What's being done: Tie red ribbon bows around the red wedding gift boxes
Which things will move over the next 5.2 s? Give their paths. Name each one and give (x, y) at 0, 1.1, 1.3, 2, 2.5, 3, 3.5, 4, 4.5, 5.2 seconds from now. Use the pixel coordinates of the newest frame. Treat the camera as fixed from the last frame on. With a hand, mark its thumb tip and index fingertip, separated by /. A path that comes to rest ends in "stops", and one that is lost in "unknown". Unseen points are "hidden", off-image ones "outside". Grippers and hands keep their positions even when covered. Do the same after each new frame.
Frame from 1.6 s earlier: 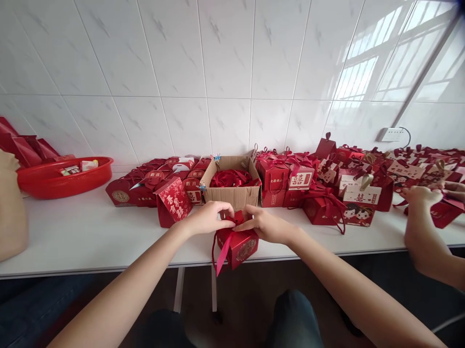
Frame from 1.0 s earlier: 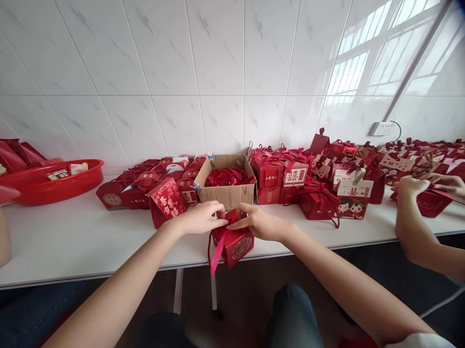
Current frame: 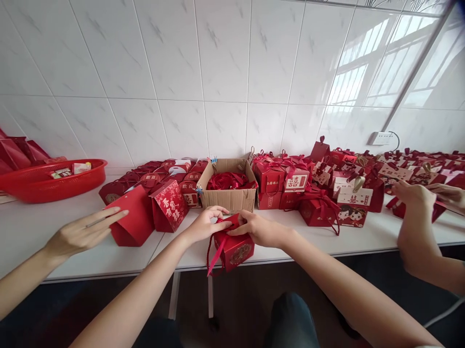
red satin ribbon bow: (229, 227) (234, 227) stops
red gift box with bow and cord handle: (318, 210) (318, 210) (318, 210) (318, 210) (318, 210) (318, 210) (318, 210) (332, 198) (322, 182) (320, 183)
red cartoon-couple gift box with white tag and gold ribbon: (353, 207) (353, 207) (353, 207) (353, 207) (353, 207) (353, 207) (353, 207) (353, 207) (353, 207) (347, 198)
left hand: (233, 222)/(220, 226) (237, 223)/(226, 230) (238, 226)/(226, 231) (240, 223)/(233, 228) (239, 226)/(230, 229) (240, 224)/(233, 226) (197, 231)/(195, 232) stops
right hand: (245, 231)/(230, 239) (243, 220)/(242, 223) (246, 220)/(248, 225) (238, 214)/(248, 226) (242, 214)/(252, 226) (246, 212)/(251, 224) (306, 217)/(334, 205) (323, 206)/(354, 193) (311, 190)/(325, 171) (327, 215)/(345, 207)

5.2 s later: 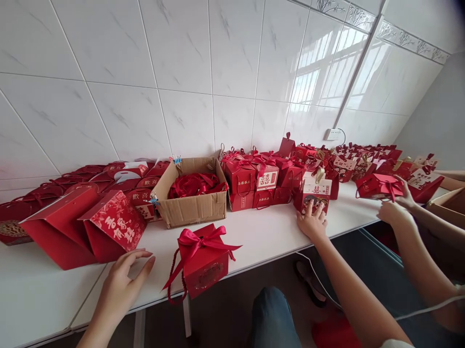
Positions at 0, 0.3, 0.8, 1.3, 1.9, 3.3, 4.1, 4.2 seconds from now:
red hexagonal gift box with gold emblem: (203, 265) (203, 265) (203, 265) (203, 265) (258, 232) (293, 205) (290, 208) (290, 208)
red satin ribbon bow: (200, 242) (200, 242) (200, 242) (200, 242) (255, 218) (291, 194) stops
left hand: (153, 258)/(149, 255) (153, 259)/(149, 256) (153, 259)/(150, 256) (155, 259)/(152, 257) (153, 260)/(150, 258) (151, 260)/(150, 257) (100, 243)/(68, 246) (98, 236)/(55, 236)
right hand: (297, 211)/(311, 201) (300, 204)/(311, 194) (286, 166)/(288, 163) (272, 203)/(284, 184) (250, 243)/(270, 219) (289, 213)/(305, 206) (288, 223)/(291, 227) (288, 223)/(291, 227)

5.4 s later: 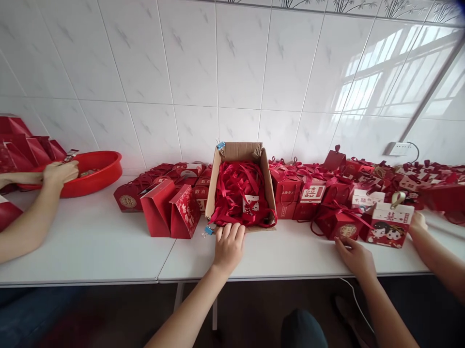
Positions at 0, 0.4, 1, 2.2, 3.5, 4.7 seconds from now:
white printed wedding tag card: (251, 204) (251, 204) (250, 194) (252, 160) hidden (301, 235)
right hand: (334, 239)/(337, 245) (291, 216)/(291, 217) (258, 192)/(255, 192) (267, 164)/(266, 150) (245, 196)/(241, 196) (246, 190)/(243, 185)

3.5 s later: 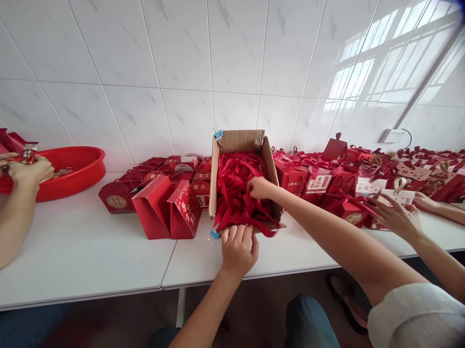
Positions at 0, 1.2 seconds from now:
right hand: (250, 190)/(245, 190) (250, 183)/(245, 178)

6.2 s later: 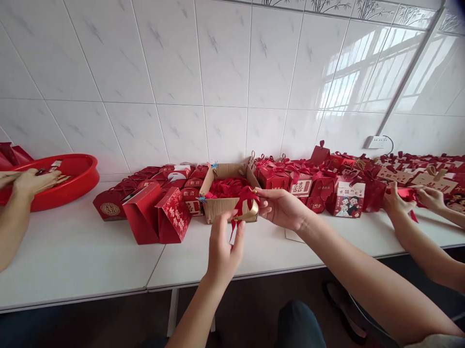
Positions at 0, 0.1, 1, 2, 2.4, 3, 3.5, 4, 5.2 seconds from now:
short gold ribbon: (248, 210) (249, 211) (209, 256) (266, 281) (257, 279) (244, 288) (253, 296) (248, 285) (278, 259)
short looped red ribbon: (244, 200) (245, 201) (241, 239) stops
left hand: (241, 224)/(239, 216) (240, 225)/(241, 224) (219, 272)/(212, 276) (248, 299)/(251, 295) (242, 311)/(250, 304) (234, 302)/(234, 307) (244, 309)/(242, 311) (239, 299)/(243, 300) (153, 239)/(142, 236)
right hand: (255, 191)/(256, 191) (256, 195)/(257, 195) (275, 221)/(267, 216) (252, 302)/(254, 297) (249, 301)/(252, 297) (245, 309)/(245, 305) (255, 321)/(251, 318) (248, 302)/(245, 297) (265, 269)/(264, 265)

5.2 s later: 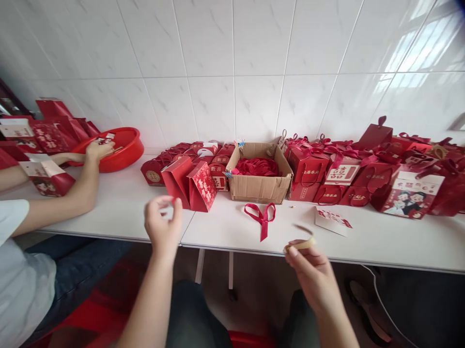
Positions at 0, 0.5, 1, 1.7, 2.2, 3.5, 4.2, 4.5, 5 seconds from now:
white printed wedding tag card: (332, 220) (332, 220) (332, 220) (332, 220) (332, 220) (256, 226) (257, 218) stops
short gold ribbon: (302, 242) (281, 216) (284, 221) (284, 221) (284, 221) hidden hidden hidden hidden
plain red triangular gift box: (177, 181) (162, 179) (230, 264) (269, 297) (231, 224) (253, 243) (257, 237) stops
left hand: (184, 202)/(175, 199) (146, 174)/(141, 171) (223, 248)/(221, 238) (256, 263)/(242, 252) (214, 206)/(210, 208) (246, 213)/(243, 199) (248, 204)/(248, 202) stops
right hand: (288, 248)/(286, 244) (292, 221)/(286, 221) (319, 233)/(320, 220) (285, 258)/(293, 261) (340, 229)/(345, 209) (274, 215)/(273, 209) (264, 206)/(267, 204) stops

